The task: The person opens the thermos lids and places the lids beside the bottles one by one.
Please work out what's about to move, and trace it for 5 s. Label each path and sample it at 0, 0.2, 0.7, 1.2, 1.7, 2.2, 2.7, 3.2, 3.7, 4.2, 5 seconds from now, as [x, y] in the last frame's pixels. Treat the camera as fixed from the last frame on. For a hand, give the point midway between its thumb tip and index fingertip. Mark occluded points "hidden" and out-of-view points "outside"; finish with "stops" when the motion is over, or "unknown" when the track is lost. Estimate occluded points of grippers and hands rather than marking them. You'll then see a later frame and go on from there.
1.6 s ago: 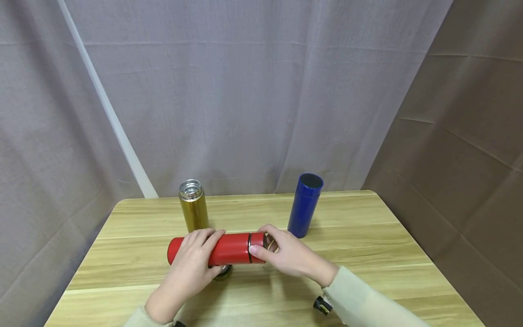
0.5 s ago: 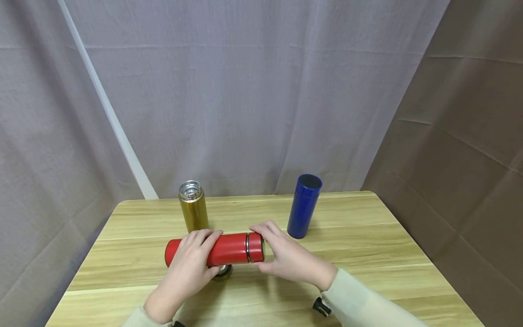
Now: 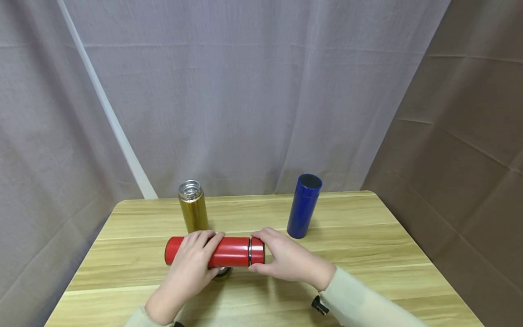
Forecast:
red thermos bottle: [209, 251] [210, 251] [205, 252] [208, 243] [221, 229] [233, 211] [233, 210] stops
red thermos lid: [257, 251] [257, 250] [264, 242] [268, 239] [268, 242] [267, 251] [259, 255] [257, 256] [257, 255] [257, 257] [261, 262]
left hand: [232, 249] [231, 249] [224, 248] [222, 240] [238, 227] [246, 211] [246, 210] [246, 209] [246, 208] [243, 206] [256, 220]
right hand: [258, 249] [258, 249] [266, 242] [271, 239] [271, 239] [271, 248] [264, 253] [263, 257] [263, 256] [264, 252] [298, 227]

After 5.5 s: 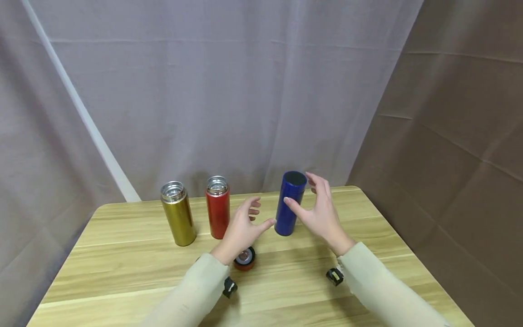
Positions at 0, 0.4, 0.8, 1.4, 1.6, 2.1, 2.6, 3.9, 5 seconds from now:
blue thermos bottle: [288, 210] [288, 210] [287, 215] [272, 224] [258, 225] [243, 237] [225, 237] [219, 241] [222, 247]
blue thermos lid: [294, 183] [294, 183] [290, 191] [276, 201] [275, 201] [267, 212] [262, 216] [260, 230] [259, 235]
left hand: [277, 208] [290, 202] [295, 204] [284, 213] [279, 217] [267, 230] [252, 228] [247, 237] [246, 246]
right hand: [305, 187] [305, 183] [297, 190] [282, 204] [280, 205] [271, 215] [270, 213] [265, 227] [262, 234]

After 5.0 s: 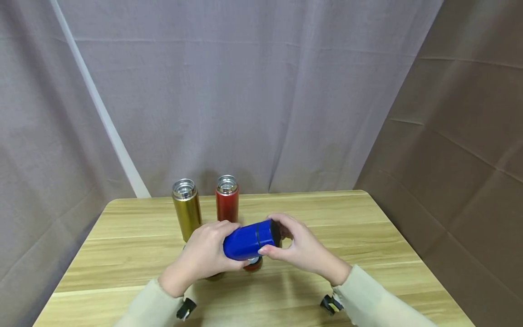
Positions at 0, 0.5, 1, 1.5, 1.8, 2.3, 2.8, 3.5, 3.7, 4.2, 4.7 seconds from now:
blue thermos bottle: [230, 245] [226, 245] [222, 243] [222, 243] [221, 243] [221, 246] [220, 243] [219, 245] [220, 245] [220, 248] [218, 242]
blue thermos lid: [269, 234] [265, 233] [266, 233] [266, 235] [266, 235] [264, 241] [266, 240] [268, 242] [267, 243] [266, 246] [267, 240]
right hand: [271, 234] [270, 230] [270, 226] [271, 229] [270, 235] [268, 242] [269, 235] [268, 243] [267, 244] [265, 245] [268, 238]

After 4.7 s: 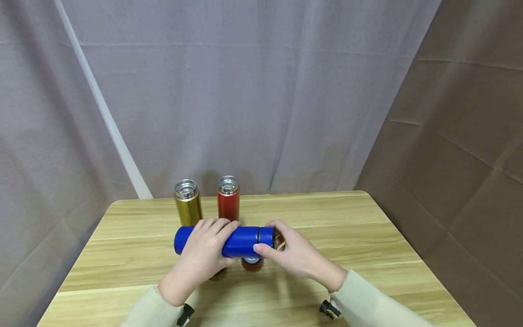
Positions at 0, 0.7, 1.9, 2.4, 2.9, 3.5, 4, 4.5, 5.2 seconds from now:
blue thermos bottle: [219, 242] [218, 245] [218, 247] [218, 247] [217, 246] [218, 247] [220, 248] [220, 246] [227, 231]
blue thermos lid: [267, 239] [262, 244] [263, 246] [264, 244] [265, 246] [268, 245] [271, 244] [278, 239] [288, 240]
left hand: [249, 240] [247, 242] [248, 244] [248, 245] [248, 246] [247, 245] [247, 245] [243, 243] [243, 230]
right hand: [268, 237] [264, 244] [267, 244] [268, 235] [266, 247] [268, 245] [272, 244] [279, 236] [290, 238]

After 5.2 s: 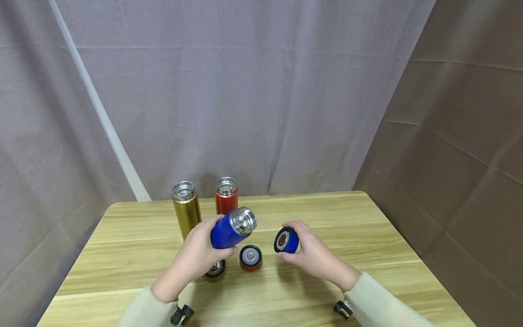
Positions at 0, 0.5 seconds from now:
blue thermos bottle: [226, 233] [236, 226]
left hand: [241, 232] [253, 225]
right hand: [288, 238] [299, 242]

